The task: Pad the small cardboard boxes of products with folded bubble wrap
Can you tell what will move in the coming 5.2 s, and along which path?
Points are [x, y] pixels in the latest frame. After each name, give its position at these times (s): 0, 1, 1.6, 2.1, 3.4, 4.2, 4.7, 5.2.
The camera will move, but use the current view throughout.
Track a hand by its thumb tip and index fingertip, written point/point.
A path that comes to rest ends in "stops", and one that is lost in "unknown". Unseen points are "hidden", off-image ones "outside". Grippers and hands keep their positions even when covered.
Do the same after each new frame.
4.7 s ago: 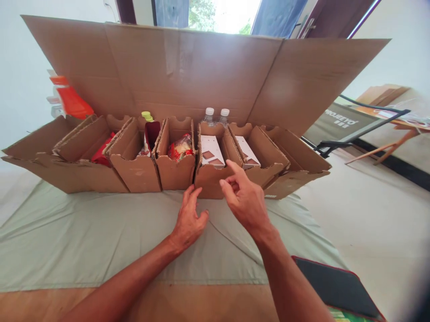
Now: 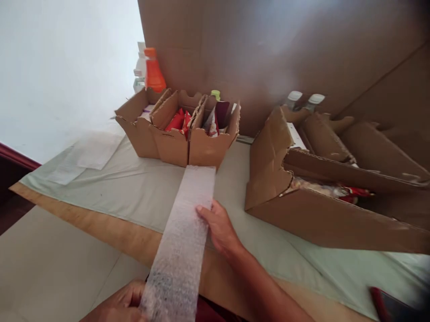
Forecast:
small cardboard box with red and yellow snack bag: [339, 207] [339, 207] [339, 207] [339, 207] [339, 207] [365, 209] [349, 216] [341, 212]
bubble wrap strip: [181, 241] [217, 224] [221, 226] [223, 226] [219, 236] [303, 233] [365, 230] [373, 227]
left hand: outside [184, 275]/[193, 273] [194, 253]/[204, 253] [203, 253]/[210, 244] [217, 248]/[215, 233] [303, 212]/[323, 209] [299, 216]/[321, 225] [280, 225]/[270, 184]
right hand: [195, 205]/[195, 201] [220, 248]/[222, 226] [222, 262]/[214, 255] [227, 260]/[220, 252] [227, 255]/[224, 244] unknown

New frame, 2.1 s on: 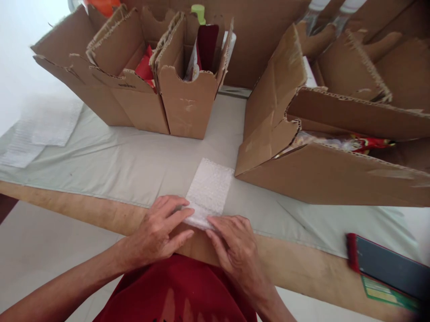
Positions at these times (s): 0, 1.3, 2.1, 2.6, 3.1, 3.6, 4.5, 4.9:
small cardboard box with red and yellow snack bag: [336, 154] [336, 154] [391, 159] [362, 170] [348, 167] [244, 138] [271, 155] [279, 160]
bubble wrap strip: [208, 195] [203, 206] [298, 194] [373, 184] [384, 180] [310, 160] [282, 183] [275, 190]
left hand: [187, 223]/[194, 214] [200, 218]/[200, 202] [305, 172]/[336, 165] [299, 178]/[328, 185] [273, 189]/[266, 141] [205, 188]/[187, 137] [215, 159]/[205, 130] [249, 208]/[238, 151]

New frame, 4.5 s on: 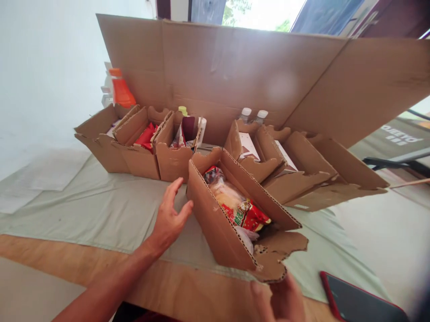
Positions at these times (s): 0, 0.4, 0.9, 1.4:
small cardboard box with red and yellow snack bag: [232, 197] [240, 201] [211, 161] [212, 154]
left hand: [192, 201]/[185, 179] [217, 240]/[207, 195] [190, 189]/[188, 181] [202, 194]/[191, 173]

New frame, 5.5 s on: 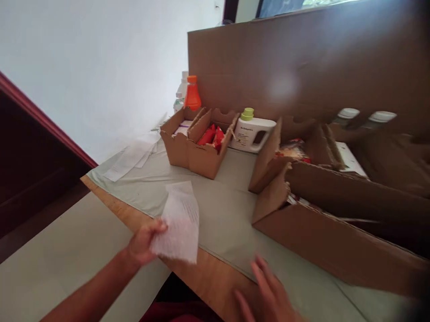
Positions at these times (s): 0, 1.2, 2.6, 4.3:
small cardboard box with maroon and white pouch: [343, 228] [343, 228] [343, 228] [389, 233]
bubble wrap strip: [178, 224] [224, 251] [222, 242] outside
left hand: [169, 224]/[178, 226] [208, 268]/[211, 241] [205, 246]/[206, 233] [301, 235]/[327, 244]
right hand: [241, 287]/[243, 264] [244, 298]/[238, 275] [234, 261]/[227, 252] outside

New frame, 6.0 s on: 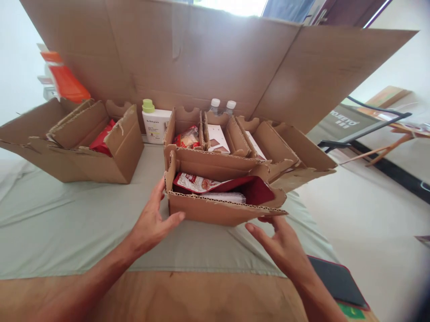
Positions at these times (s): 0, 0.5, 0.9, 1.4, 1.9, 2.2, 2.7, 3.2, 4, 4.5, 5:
small cardboard box with maroon and white pouch: [222, 190] [163, 226] [134, 221] [97, 214] [84, 203] [83, 194] [132, 161] [140, 145] [108, 142] stops
small cardboard box with red packets: [99, 143] [99, 143] [99, 143] [99, 143] [99, 143] [99, 143] [99, 143] [99, 143] [89, 174] [123, 247] [164, 215]
bubble wrap strip: [224, 198] [178, 240] [155, 222] [130, 203] [125, 187] [129, 182] [153, 155] [157, 138] [150, 135] stops
left hand: [183, 209]/[172, 180] [136, 246]/[133, 234] unknown
right hand: [247, 219]/[251, 208] [210, 251]/[211, 231] unknown

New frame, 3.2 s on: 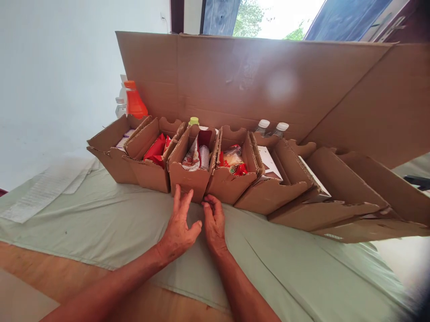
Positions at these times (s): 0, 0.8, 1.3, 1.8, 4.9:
small cardboard box with red packets: [154, 155] [144, 184] [163, 263] [205, 239] [258, 208]
bubble wrap strip: [42, 192] [42, 192] [42, 192] [42, 192] [157, 263]
left hand: [197, 219]/[194, 190] [121, 213]/[136, 217] [48, 221]/[59, 204] [136, 238]/[152, 218] [149, 214]/[144, 192]
right hand: [207, 202]/[206, 197] [206, 201]/[206, 196] [220, 250]/[216, 243] [239, 301]/[237, 261] unknown

